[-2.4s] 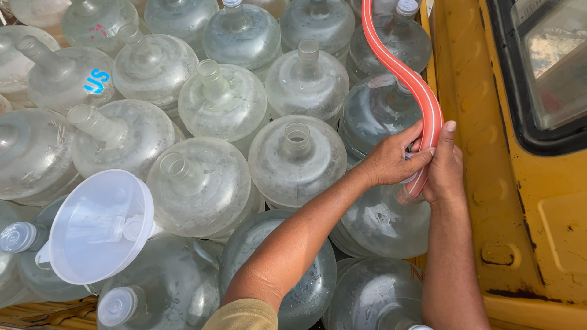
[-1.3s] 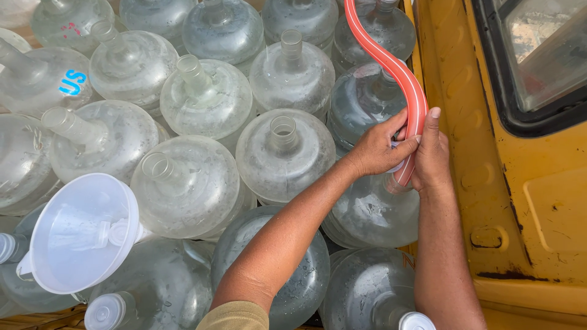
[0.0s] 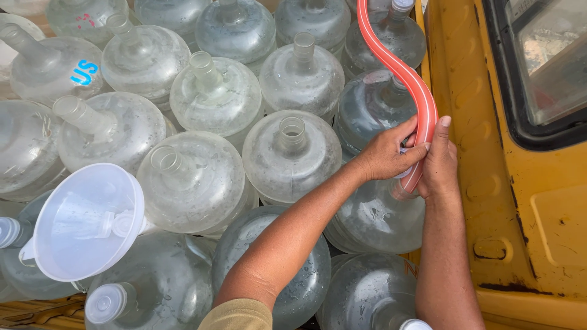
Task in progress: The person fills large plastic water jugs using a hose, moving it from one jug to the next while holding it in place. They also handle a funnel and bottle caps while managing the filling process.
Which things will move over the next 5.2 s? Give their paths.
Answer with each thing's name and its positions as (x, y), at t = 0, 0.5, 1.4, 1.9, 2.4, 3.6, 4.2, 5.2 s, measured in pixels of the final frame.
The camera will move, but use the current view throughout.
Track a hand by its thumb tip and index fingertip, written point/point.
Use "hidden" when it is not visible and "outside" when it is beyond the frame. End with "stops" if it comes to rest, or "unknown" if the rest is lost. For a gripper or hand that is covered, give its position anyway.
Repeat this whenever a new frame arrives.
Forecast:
left hand: (426, 148)/(430, 117) (424, 148)/(428, 117) (426, 149)/(429, 116) (426, 148)/(429, 115) (423, 148)/(426, 116) (423, 148)/(428, 113) (422, 148)/(426, 106) (431, 146)/(433, 102)

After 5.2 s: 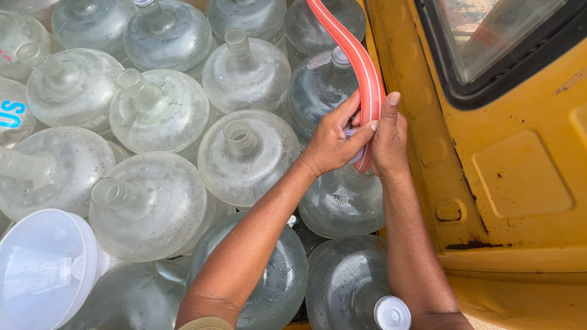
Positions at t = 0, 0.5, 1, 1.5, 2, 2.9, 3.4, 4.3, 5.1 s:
red hose with white stripes: (368, 78) (367, 78) (368, 79) (364, 77) (367, 77) (367, 79) (370, 72) (252, 54) (243, 81)
pale blue bottle cap: (353, 145) (352, 145) (353, 143) (352, 143) (353, 144) (354, 144) (353, 139) (218, 121) (343, 147)
left hand: (375, 126)/(368, 80) (375, 126)/(368, 82) (374, 125)/(371, 84) (374, 123)/(371, 86) (375, 124)/(369, 83) (375, 123)/(372, 87) (375, 117)/(374, 86) (234, 100)/(232, 64) (358, 143)/(343, 134)
right hand: (399, 99)/(364, 120) (399, 99)/(362, 122) (400, 99)/(362, 121) (397, 97)/(358, 120) (399, 98)/(360, 122) (400, 97)/(361, 120) (401, 89)/(362, 114) (261, 71)/(235, 94) (352, 175)/(351, 158)

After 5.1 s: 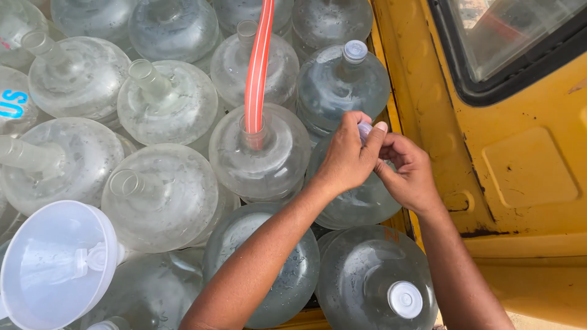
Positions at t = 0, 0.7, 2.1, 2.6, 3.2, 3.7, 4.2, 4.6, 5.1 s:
red hose with white stripes: (258, 73) (258, 73) outside (265, 0) (273, 2) outside outside outside outside
pale blue bottle cap: (365, 131) hidden (372, 141) (372, 141) (372, 141) hidden hidden hidden hidden
left hand: (381, 127)/(364, 120) (408, 151)/(394, 137) (267, 94)/(256, 88) (273, 99)/(264, 88) (277, 96)/(267, 81) outside outside outside (269, 1)/outside
right hand: (372, 159)/(371, 142) (438, 145)/(418, 136) (261, 4)/(251, 35) (256, 15)/(252, 39) (259, 14)/(258, 38) outside outside outside outside

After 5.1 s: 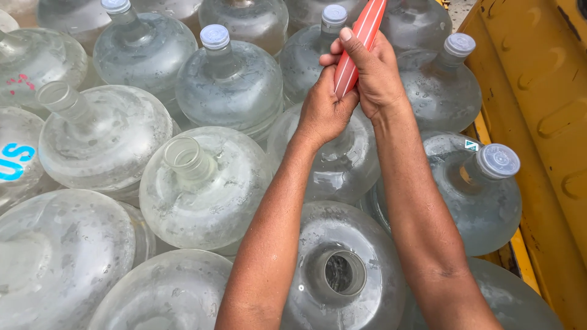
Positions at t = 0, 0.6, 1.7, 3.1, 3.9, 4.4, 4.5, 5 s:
red hose with white stripes: (359, 46) (369, 21) (369, 23) stops
right hand: (347, 35)/(349, 32) (353, 22)/(352, 30) (350, 25)/(352, 35) (356, 25)/(355, 33) stops

